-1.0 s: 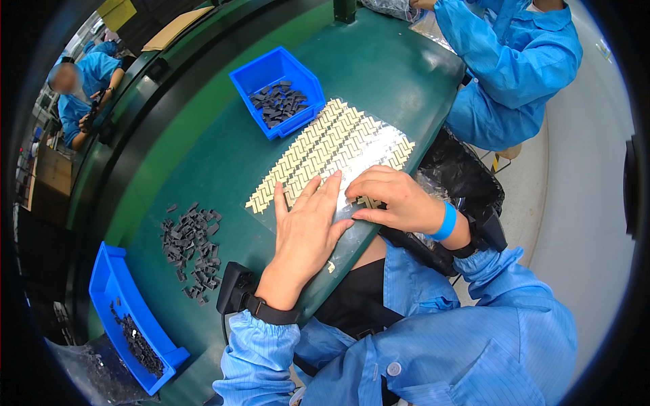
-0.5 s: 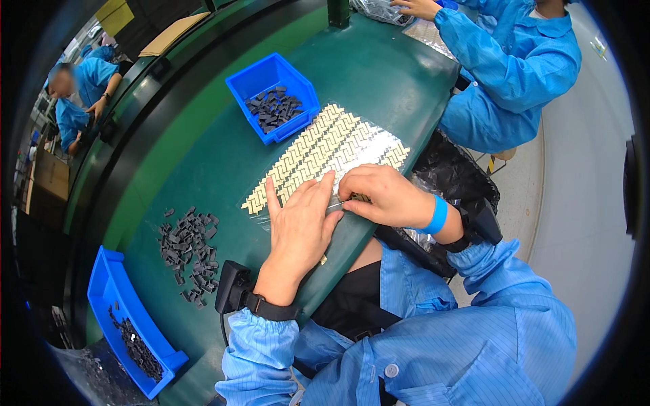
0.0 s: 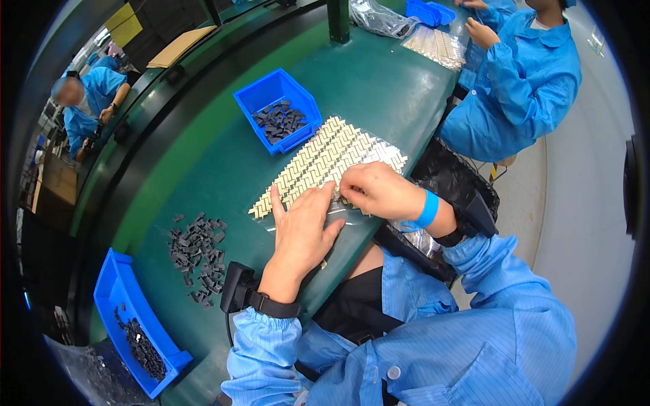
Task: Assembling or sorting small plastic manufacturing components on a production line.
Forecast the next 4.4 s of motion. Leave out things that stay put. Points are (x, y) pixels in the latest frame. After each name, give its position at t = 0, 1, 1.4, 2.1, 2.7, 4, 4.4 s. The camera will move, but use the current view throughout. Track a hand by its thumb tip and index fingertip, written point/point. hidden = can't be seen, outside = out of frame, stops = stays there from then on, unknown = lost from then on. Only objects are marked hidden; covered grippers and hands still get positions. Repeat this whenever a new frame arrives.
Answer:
small black adhesive strip with yellow backing: (349, 227) (324, 290) (327, 293) (316, 291) (325, 298) (302, 296) (308, 311)
pale yellow backing paper scrap: hidden hidden hidden hidden (327, 296) (370, 231) hidden
left hand: (339, 223)/(331, 184) (323, 300)/(333, 292) (326, 297)/(329, 290) (314, 300)/(323, 294) (319, 300)/(321, 289) (292, 302)/(299, 296) (311, 321)/(313, 318)
right hand: (348, 196)/(349, 193) (351, 297)/(343, 285) (342, 297)/(340, 285) (434, 183)/(430, 178) (336, 293)/(335, 288) (374, 227)/(374, 228) (396, 210)/(395, 206)

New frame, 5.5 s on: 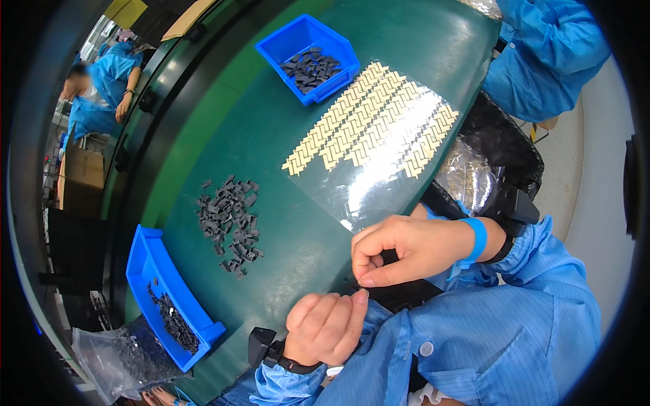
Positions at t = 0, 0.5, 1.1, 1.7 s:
small black adhesive strip with yellow backing: (355, 285) (358, 217) (343, 230) (338, 246)
small dark gray plastic part: hidden hidden (294, 249) (359, 275)
left hand: (352, 302)/(361, 297) (256, 225)/(245, 218) (290, 250)/(296, 238) (359, 288)/(348, 256)
right hand: (365, 285)/(369, 280) (372, 219)/(374, 219) (364, 255)/(360, 227) (367, 277)/(349, 239)

